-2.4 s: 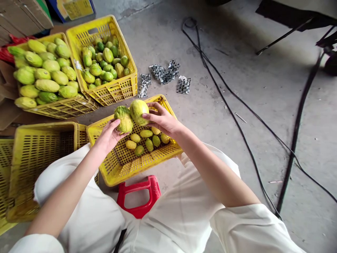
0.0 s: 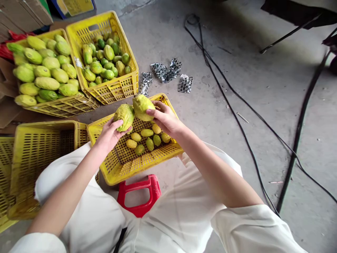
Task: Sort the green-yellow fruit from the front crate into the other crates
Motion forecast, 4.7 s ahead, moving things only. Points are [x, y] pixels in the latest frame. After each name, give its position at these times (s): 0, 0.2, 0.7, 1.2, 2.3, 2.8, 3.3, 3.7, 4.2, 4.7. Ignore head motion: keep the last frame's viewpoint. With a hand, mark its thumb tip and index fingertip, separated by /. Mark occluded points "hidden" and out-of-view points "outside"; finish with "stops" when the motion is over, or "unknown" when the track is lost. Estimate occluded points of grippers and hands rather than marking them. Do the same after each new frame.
left hand: [124, 120]/[120, 116] [124, 121]/[117, 117] [118, 117]/[116, 115] [121, 118]/[120, 118] [125, 121]/[122, 119] [123, 119]/[116, 116] [123, 119]/[116, 116] [121, 118]/[117, 117] [124, 120]/[121, 117] [118, 116]/[115, 115]
right hand: [142, 109]/[146, 104] [144, 106]/[147, 101] [147, 105]/[148, 101] [141, 112]/[143, 103] [142, 112]/[146, 102] [143, 112]/[148, 101] [146, 110]/[154, 94] [141, 114]/[147, 103] [141, 115]/[143, 98] [147, 103]/[149, 103]

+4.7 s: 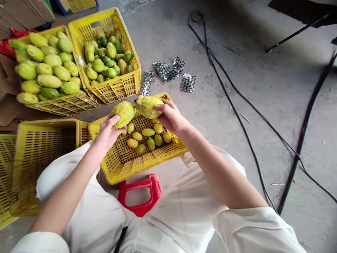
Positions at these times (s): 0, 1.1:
pale yellow-green fruit: [149, 107] [144, 114]
right hand: [150, 103]/[152, 102] [143, 114]/[147, 109]

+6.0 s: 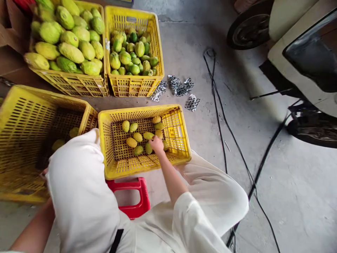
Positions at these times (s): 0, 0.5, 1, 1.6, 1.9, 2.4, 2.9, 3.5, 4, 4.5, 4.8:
knobbly light green fruit: [134, 127] [134, 127] [145, 130] [161, 134] [192, 148] [188, 146] [170, 137] [164, 135] [167, 147] [182, 139] [156, 162]
long ridged yellow-green fruit: [148, 136] [148, 136] [148, 136] [148, 136] [151, 136] [144, 131] [138, 120] [130, 119] [82, 94] [51, 79] [28, 68]
right hand: [151, 141]/[152, 140] [142, 130]/[139, 125] [133, 127]/[131, 125] [160, 131]/[160, 133] [191, 143]/[190, 145] [189, 140]/[187, 139] [171, 133]/[170, 133] [166, 129]/[163, 132] [171, 143]/[160, 144] [191, 138]/[174, 135] [162, 158]/[147, 155]

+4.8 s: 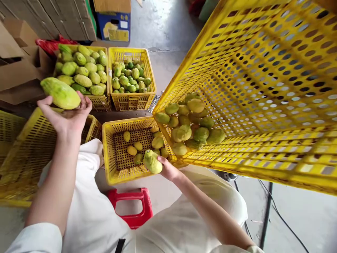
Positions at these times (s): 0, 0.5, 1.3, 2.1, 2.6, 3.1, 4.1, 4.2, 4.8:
knobbly light green fruit: [152, 162] [145, 160] [138, 171] hidden hidden hidden hidden hidden hidden
long ridged yellow-green fruit: [61, 93] [29, 84] [87, 101] [97, 111] [100, 112] [100, 112] [104, 115] [103, 115] [104, 109]
left hand: [57, 96]/[63, 90] [17, 82]/[47, 88] [90, 103]/[80, 99] [108, 114]/[95, 107] [112, 116]/[98, 108] [113, 117]/[98, 108] [114, 120]/[101, 110] [112, 120]/[100, 110] [116, 116]/[99, 105]
right hand: [156, 156]/[145, 157] [141, 163]/[144, 156] [139, 175]/[135, 165] [189, 122]/[198, 122] [138, 147]/[143, 139] [175, 126]/[174, 131] [147, 152]/[148, 146] [154, 147]/[156, 142] [140, 148]/[138, 151]

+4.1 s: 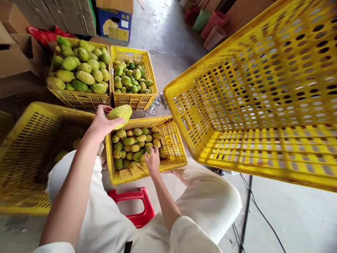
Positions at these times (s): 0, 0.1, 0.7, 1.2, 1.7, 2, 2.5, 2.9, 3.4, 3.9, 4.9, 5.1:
long ridged yellow-green fruit: [120, 116] [118, 116] [119, 112] [134, 116] [146, 131] [148, 126] [150, 126] [153, 119] [145, 114] [145, 116] [148, 115] [151, 119]
blemished dull yellow fruit: hidden hidden hidden [145, 141] [167, 136] [168, 131] [167, 133] [170, 131] [175, 126] [176, 124] [173, 122] [173, 121]
left hand: [124, 121]/[111, 110] [122, 121]/[109, 109] [125, 116]/[109, 105] [139, 108]/[131, 109] [149, 124]/[146, 126] [151, 121]/[145, 122] [154, 122]/[148, 122] [157, 117]/[149, 117] [148, 110]/[142, 110] [149, 112]/[142, 110] [154, 115]/[140, 112] [158, 118]/[144, 111]
right hand: [149, 152]/[149, 147] [156, 147]/[157, 143] [140, 148]/[138, 151] [143, 146]/[143, 139] [165, 137]/[167, 131] [166, 133]/[169, 128] [164, 130]/[167, 130] [168, 129]/[170, 130] [175, 124]/[174, 125] [174, 122]/[172, 122] [172, 125]/[172, 119] [174, 122]/[173, 120]

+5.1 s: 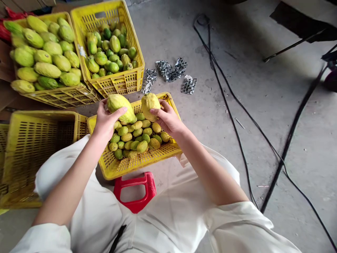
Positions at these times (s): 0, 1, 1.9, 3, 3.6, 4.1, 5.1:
blemished dull yellow fruit: [151, 106] [156, 101] [151, 106] [153, 102] stops
right hand: [146, 108]/[153, 103] [155, 96]/[157, 97] [148, 103]/[149, 102] [155, 94]/[154, 99] [154, 97]/[154, 100] [151, 92]/[152, 100] [151, 92]/[151, 98]

